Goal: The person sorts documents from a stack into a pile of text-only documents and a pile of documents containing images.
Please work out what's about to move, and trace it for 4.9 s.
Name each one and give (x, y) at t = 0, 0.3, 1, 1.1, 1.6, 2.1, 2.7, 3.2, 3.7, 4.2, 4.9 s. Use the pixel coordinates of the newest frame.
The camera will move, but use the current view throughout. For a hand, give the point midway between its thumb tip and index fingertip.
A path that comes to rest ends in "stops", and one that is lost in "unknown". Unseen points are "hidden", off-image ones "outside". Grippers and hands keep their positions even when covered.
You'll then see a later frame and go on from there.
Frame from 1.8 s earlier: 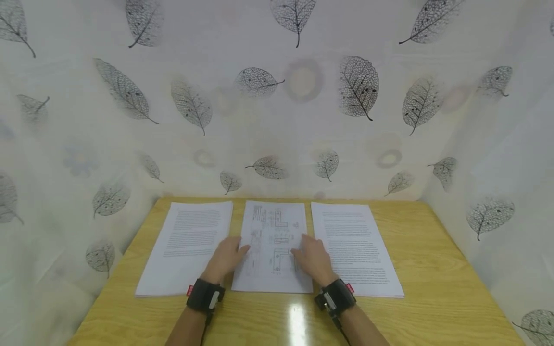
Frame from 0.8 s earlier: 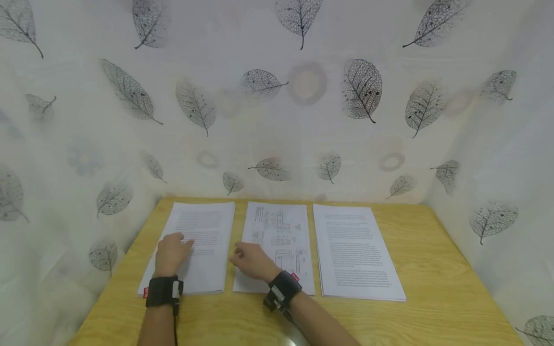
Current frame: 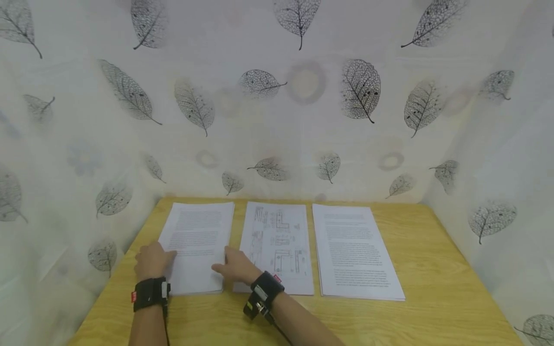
text sheet with blank lower part: (192, 244) (192, 244) (196, 244) (197, 244) (196, 240) (200, 221) (240, 219) (271, 220) (307, 225) (328, 226) (355, 239)
left hand: (164, 255) (165, 254) (174, 247) (174, 246) (162, 240) (158, 222) (206, 217) (243, 222) (277, 235) (294, 235) (328, 253)
right hand: (215, 263) (215, 263) (217, 262) (217, 262) (216, 260) (225, 246) (271, 229) (300, 226) (334, 233) (353, 233) (382, 247)

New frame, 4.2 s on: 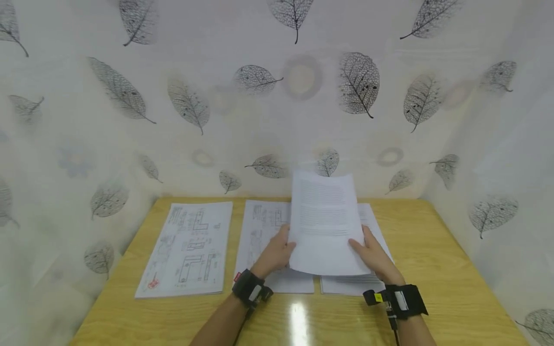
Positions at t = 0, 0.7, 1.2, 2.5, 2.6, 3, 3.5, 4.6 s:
text sheet with blank lower part: (327, 224) (355, 237) (356, 243) stops
left hand: (293, 233) (328, 251) (324, 258) (314, 247) (308, 247) (274, 243) (246, 245) (167, 250)
right hand: (353, 230) (382, 244) (385, 251) (387, 240) (381, 239) (356, 242) (314, 244) (216, 260)

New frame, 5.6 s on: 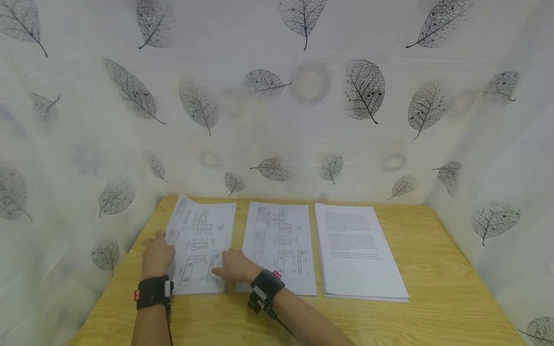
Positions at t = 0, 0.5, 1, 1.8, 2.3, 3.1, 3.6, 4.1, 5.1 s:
technical drawing sheet with red stamp: (196, 244) (200, 239) (207, 221) (231, 221) (261, 225) (281, 243) stops
left hand: (164, 242) (165, 233) (169, 220) (196, 217) (228, 227) (252, 243) (252, 255) (249, 256) (233, 239)
right hand: (216, 269) (219, 264) (232, 238) (261, 226) (291, 226) (308, 245) (309, 248) (310, 247) (280, 241)

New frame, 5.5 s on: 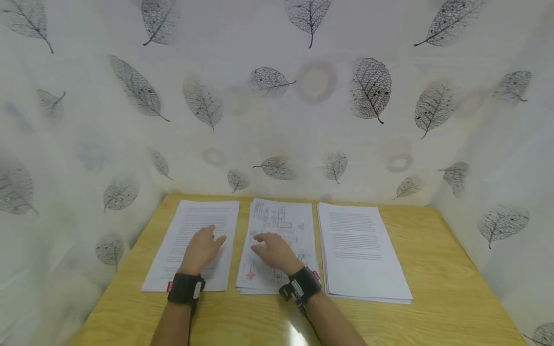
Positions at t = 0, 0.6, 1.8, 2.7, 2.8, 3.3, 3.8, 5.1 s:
full-page text sheet: (192, 239) (192, 239) (196, 243) (199, 241) (199, 241) (197, 241) (198, 238) (198, 220)
left hand: (217, 234) (187, 242) (163, 251) (165, 247) (165, 248) (166, 248) (171, 242) (158, 220)
right hand: (252, 244) (231, 265) (225, 267) (224, 263) (225, 261) (225, 253) stops

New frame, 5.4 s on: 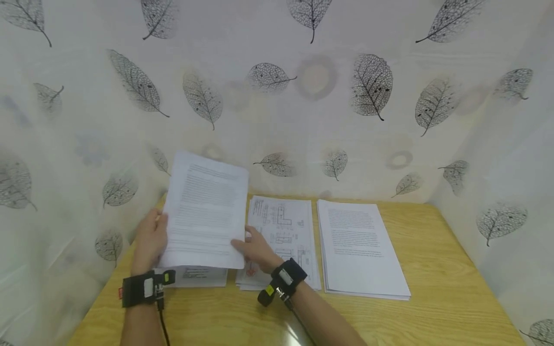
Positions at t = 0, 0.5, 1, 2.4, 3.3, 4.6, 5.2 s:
full-page text sheet: (204, 211) (233, 213) (251, 212) (332, 225) (360, 242) stops
left hand: (165, 214) (195, 212) (221, 216) (301, 250) (328, 258) (329, 264) (322, 251)
right hand: (234, 235) (262, 226) (282, 223) (363, 240) (391, 260) (395, 259) (378, 248)

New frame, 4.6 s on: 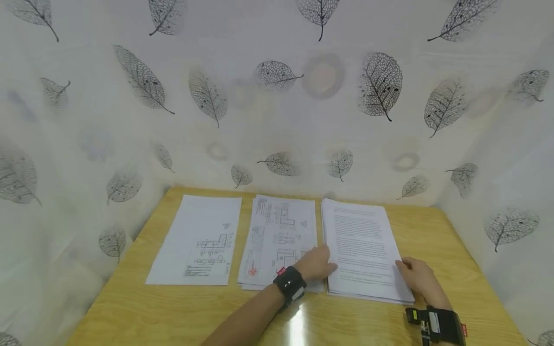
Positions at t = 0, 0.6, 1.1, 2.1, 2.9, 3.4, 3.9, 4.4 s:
half-blank sheet with technical drawing: (199, 237) (199, 237) (199, 237) (199, 237) (203, 237) (206, 227) (209, 214) (239, 214)
left hand: (333, 265) (325, 253) (285, 246) (179, 236) (176, 242) (167, 220) (166, 213) (201, 211)
right hand: (400, 262) (382, 251) (338, 242) (232, 255) (228, 271) (223, 250) (238, 228) (262, 225)

